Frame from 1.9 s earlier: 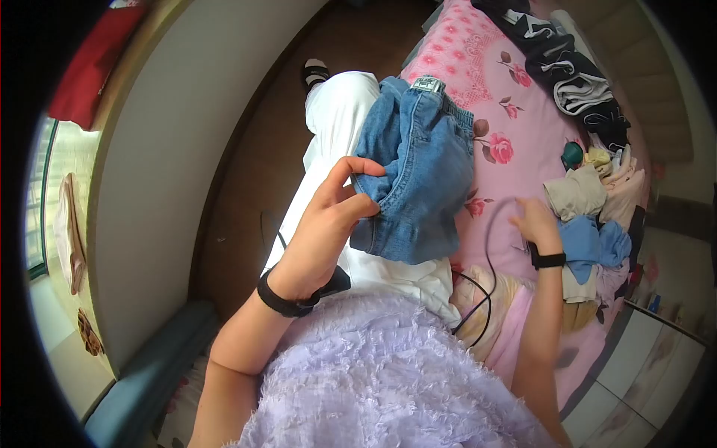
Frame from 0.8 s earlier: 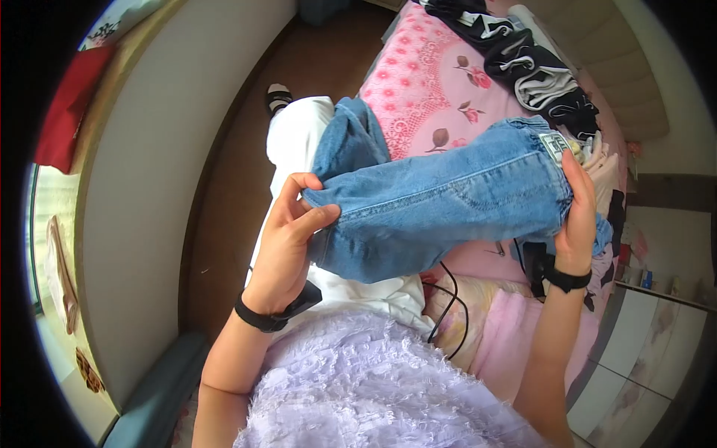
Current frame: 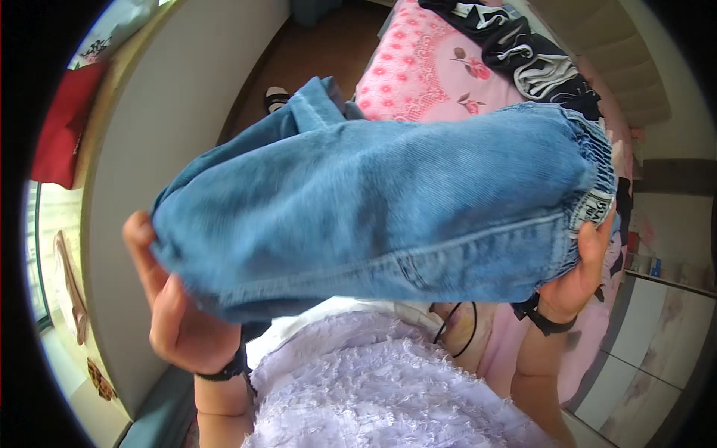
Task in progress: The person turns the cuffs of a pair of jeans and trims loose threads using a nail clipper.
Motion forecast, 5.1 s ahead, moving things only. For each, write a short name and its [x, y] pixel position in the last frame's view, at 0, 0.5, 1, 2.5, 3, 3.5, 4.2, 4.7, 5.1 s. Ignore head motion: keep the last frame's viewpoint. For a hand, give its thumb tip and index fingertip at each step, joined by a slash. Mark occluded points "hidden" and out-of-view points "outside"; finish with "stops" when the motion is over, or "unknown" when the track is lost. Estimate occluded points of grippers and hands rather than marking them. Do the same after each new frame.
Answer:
blue jeans: [370, 207] [340, 202] [347, 195] [347, 195] [351, 197] [342, 179] [331, 171] [351, 196] [358, 205]
left hand: [170, 292]/[148, 201] [214, 225]/[209, 209] [313, 246]/[323, 217] [306, 247]/[327, 217] [323, 257]/[319, 234] [375, 270]/[358, 207] [360, 226]/[353, 192] [300, 193]/[324, 175] [291, 186]/[319, 179]
right hand: [582, 224]/[590, 170] [431, 190]/[425, 168] [424, 200]/[421, 176] [424, 212]/[425, 183] [415, 258]/[414, 225] [382, 287]/[378, 245] [369, 292]/[380, 232] [425, 212]/[411, 190] [436, 228]/[414, 208]

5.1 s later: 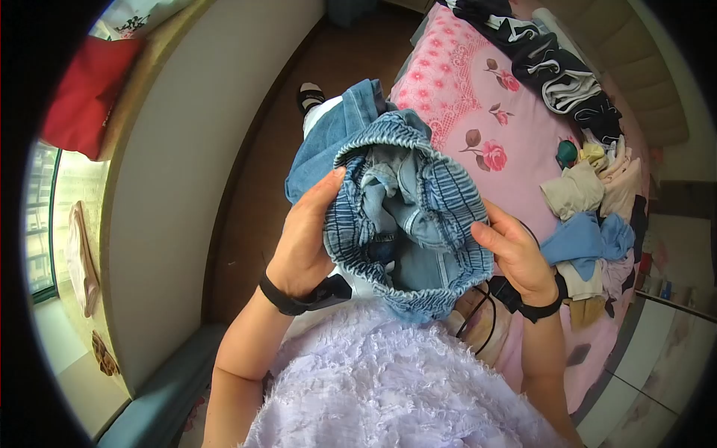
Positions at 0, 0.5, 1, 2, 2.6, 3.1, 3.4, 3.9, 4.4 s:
blue jeans: [392, 202] [400, 186] [396, 198] [516, 176] [516, 176] [502, 176] [506, 178] [517, 178] [517, 178]
left hand: [343, 172]/[369, 169] [392, 236]/[406, 222] [295, 148]/[307, 159] [454, 154]/[451, 163] [410, 33]/[407, 28] [384, 106]/[384, 99] [387, 106]/[387, 103] [292, 47]/[289, 54] [238, 64]/[248, 66]
right hand: [475, 222]/[454, 204] [512, 225]/[478, 208] [488, 255]/[480, 227] [649, 259]/[648, 257] [424, 164]/[420, 130] [424, 172]/[426, 138] [423, 171]/[426, 138] [420, 173]/[425, 137] [540, 157]/[535, 131]

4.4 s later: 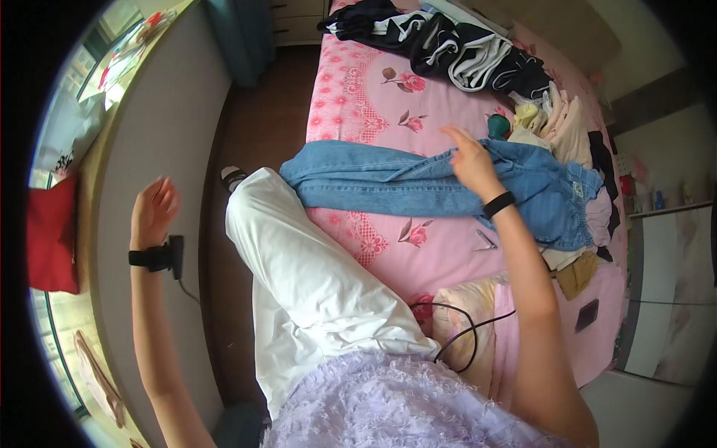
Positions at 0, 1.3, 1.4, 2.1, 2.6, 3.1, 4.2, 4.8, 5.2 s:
blue jeans: [448, 183] [458, 206] [459, 205] [430, 201] [408, 199] [433, 205] [413, 204] [394, 202] [378, 216]
left hand: [153, 182]/[162, 180] [449, 219]/[448, 209] [448, 218]/[447, 209] [153, 214]/[159, 219] [164, 276]/[157, 267] [152, 224]/[159, 221] [394, 179]/[393, 140] [281, 180]/[294, 164] [230, 190]/[246, 176]
right hand: [460, 151]/[444, 128] [474, 201]/[464, 212] [475, 200]/[465, 211] [467, 199]/[461, 206] [453, 199]/[450, 200] [342, 213]/[330, 167] [394, 227]/[428, 139] [459, 151]/[482, 130] [437, 160]/[433, 137]

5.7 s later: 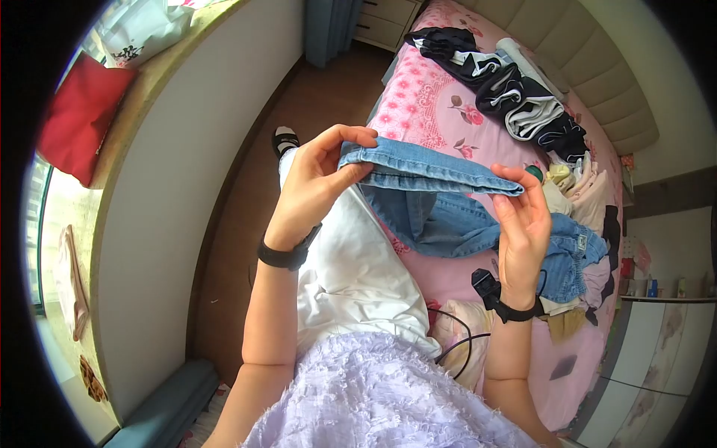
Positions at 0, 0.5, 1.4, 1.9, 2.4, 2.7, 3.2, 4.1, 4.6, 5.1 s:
blue jeans: [448, 218] [445, 211] [438, 215] [435, 217] [434, 219] [455, 228] [465, 227] [452, 230] stops
silver nail clipper: hidden hidden hidden hidden hidden [507, 268] [501, 259] [479, 231] [472, 242] [470, 243]
left hand: [371, 174]/[375, 140] [368, 160]/[363, 133] [343, 136]/[370, 150] [399, 176]/[406, 182] [431, 196]/[429, 212] [412, 176]/[416, 191] [401, 167]/[412, 175] [421, 180]/[429, 199] [431, 188]/[438, 207] [430, 188]/[439, 203]
right hand: [496, 196]/[507, 169] [478, 211]/[497, 179] [505, 202]/[492, 191] [463, 206]/[479, 184] [453, 200]/[463, 199] [517, 206]/[512, 209] [489, 283]/[499, 258] [466, 264]/[531, 235] [458, 274]/[519, 254] [458, 275]/[515, 258]

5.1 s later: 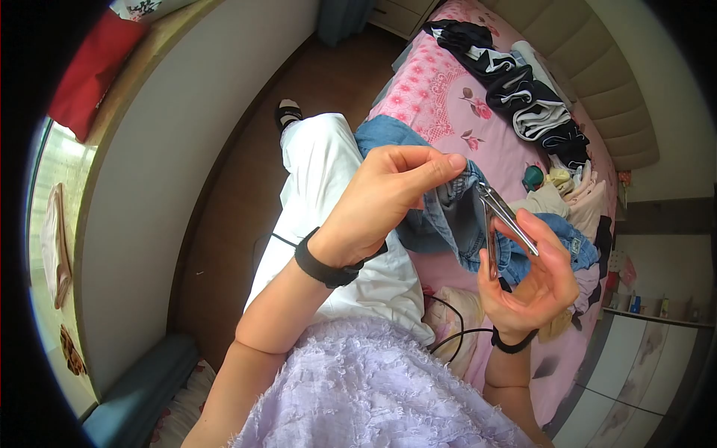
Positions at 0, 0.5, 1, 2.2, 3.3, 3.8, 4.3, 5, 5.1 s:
blue jeans: [457, 218] [458, 217] [459, 218] [461, 212] [450, 211] [450, 211] [439, 207] [487, 208] [487, 207]
silver nail clipper: [500, 216] [498, 213] [497, 212] [520, 215] [466, 258] [492, 284] stops
left hand: [460, 160]/[463, 178] [456, 163]/[460, 181] [458, 164]/[460, 184] [442, 146]/[433, 137] [296, 121]/[296, 129] [194, 131]/[181, 142] [256, 136]/[231, 113] [419, 162]/[423, 170] [413, 162]/[418, 173]
right hand: [476, 252]/[541, 235] [474, 248]/[537, 233] [475, 247]/[537, 232] [508, 243]/[559, 245] [471, 275]/[476, 246] [495, 280]/[501, 261] [445, 186]/[457, 176] [433, 191]/[429, 171] [432, 193]/[434, 175]

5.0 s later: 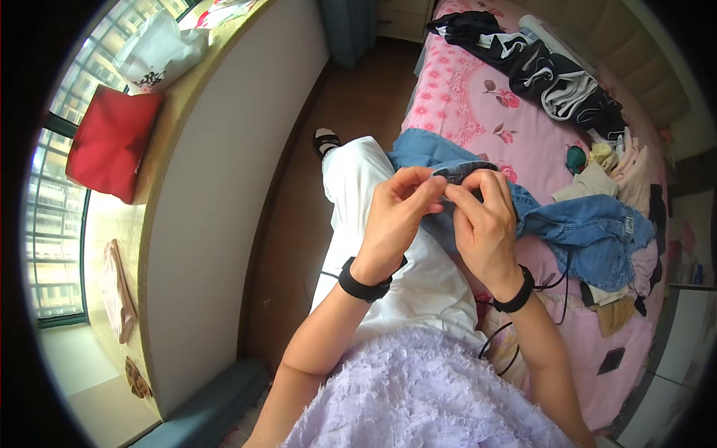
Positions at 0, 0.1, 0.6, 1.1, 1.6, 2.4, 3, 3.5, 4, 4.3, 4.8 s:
blue jeans: [518, 211] [515, 210] [467, 217] [514, 224] [496, 216] [472, 234] [469, 236] [469, 238] [470, 235] [471, 230] [457, 238]
silver nail clipper: [545, 282] [545, 282] [545, 282] [545, 282] [538, 276] [493, 217] [483, 223] [482, 224] [483, 222] [501, 211] [463, 233]
left hand: [436, 178]/[444, 185] [430, 180]/[438, 190] [432, 190]/[446, 201] [448, 192]/[472, 208] [450, 198]/[467, 216] [446, 202]/[460, 228] [448, 202]/[460, 227] [446, 202]/[460, 223] [443, 203]/[460, 218] [441, 199]/[457, 219] [443, 211]/[462, 210]
right hand: [458, 204]/[448, 186] [453, 208]/[450, 190] [472, 196]/[464, 200] [549, 271]/[559, 278] [535, 266]/[549, 256] [543, 205]/[523, 169] [537, 216]/[523, 169] [530, 216]/[524, 176] [525, 215]/[527, 191] [545, 206]/[547, 179] [513, 243]/[549, 192]

